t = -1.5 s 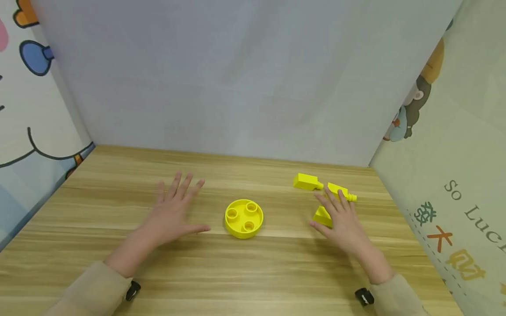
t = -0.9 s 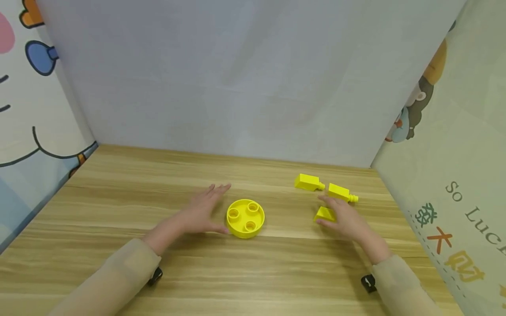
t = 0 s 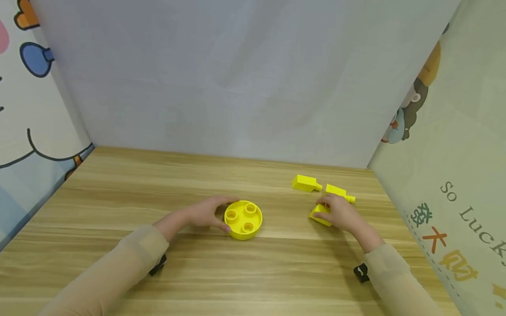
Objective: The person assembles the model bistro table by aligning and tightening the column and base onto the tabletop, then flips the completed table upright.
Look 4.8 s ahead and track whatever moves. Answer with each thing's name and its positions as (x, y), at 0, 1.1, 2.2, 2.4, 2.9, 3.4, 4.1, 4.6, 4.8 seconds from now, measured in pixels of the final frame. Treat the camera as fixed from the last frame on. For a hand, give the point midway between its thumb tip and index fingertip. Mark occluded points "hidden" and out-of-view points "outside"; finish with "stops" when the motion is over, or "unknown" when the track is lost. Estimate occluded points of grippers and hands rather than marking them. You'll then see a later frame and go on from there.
yellow square table leg: (323, 216) (294, 201) (253, 214) (251, 217) (255, 224) stops
right hand: (308, 207) (286, 191) (254, 203) (252, 207) (255, 215) (248, 214) (244, 208) (249, 213) (251, 210)

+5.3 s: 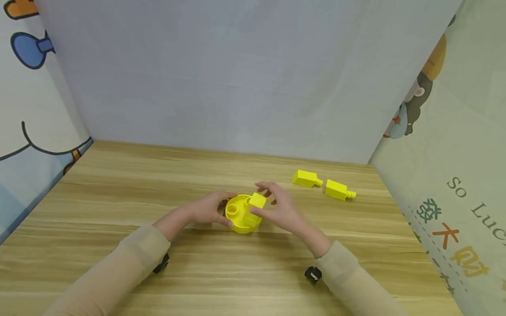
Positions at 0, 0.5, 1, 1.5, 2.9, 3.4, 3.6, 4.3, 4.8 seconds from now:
yellow square table leg: (255, 210) (254, 211) (255, 215) (254, 217) (249, 219) (248, 217) (247, 215) stops
right hand: (251, 195) (254, 198) (255, 209) (256, 203) (248, 210) (245, 209) (244, 207) (244, 202) (244, 201)

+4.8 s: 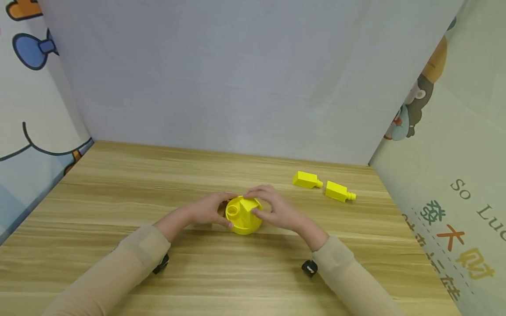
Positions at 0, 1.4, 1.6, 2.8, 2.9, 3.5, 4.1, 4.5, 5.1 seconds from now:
yellow square table leg: (338, 191) (338, 191) (338, 191) (338, 191) (338, 191) (338, 191) (336, 188) (333, 191) (324, 179)
right hand: (245, 202) (252, 205) (251, 209) (253, 214) (253, 214) (293, 190) (319, 183) (321, 180) (315, 169)

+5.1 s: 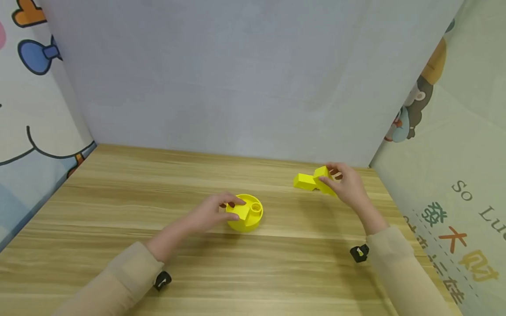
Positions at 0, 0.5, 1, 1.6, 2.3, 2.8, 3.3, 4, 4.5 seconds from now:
yellow square table leg: (240, 214) (233, 209) (230, 202) (230, 201) (233, 205) stops
yellow square table leg: (325, 180) (306, 179) (281, 185) (260, 195) (258, 208) (260, 212) (261, 214) (255, 216) (255, 217)
left hand: (240, 208) (231, 199) (229, 192) (230, 193) (233, 196) stops
right hand: (316, 171) (302, 173) (280, 181) (263, 189) (260, 201) (263, 206) (262, 202) (255, 209) (253, 206)

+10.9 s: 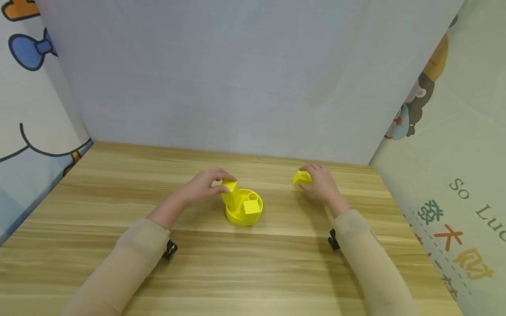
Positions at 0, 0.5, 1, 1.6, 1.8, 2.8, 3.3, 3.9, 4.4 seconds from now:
yellow square table leg: (232, 195) (236, 190) (238, 187) (238, 185) (238, 185) (241, 184) (246, 183) (252, 181) (252, 180)
yellow square table leg: (251, 212) (245, 212) (242, 211) (242, 211) (242, 210) (240, 208) (235, 204) (233, 198) (233, 198)
yellow square table leg: (305, 179) (305, 179) (304, 180) (305, 167) (300, 165) (268, 186) (258, 198) (252, 202) (251, 201)
left hand: (232, 184) (236, 180) (237, 175) (233, 189) (239, 200) (238, 205) (232, 197) (229, 190) (230, 191)
right hand: (294, 176) (296, 175) (295, 174) (299, 163) (295, 161) (268, 183) (259, 193) (253, 197) (252, 196)

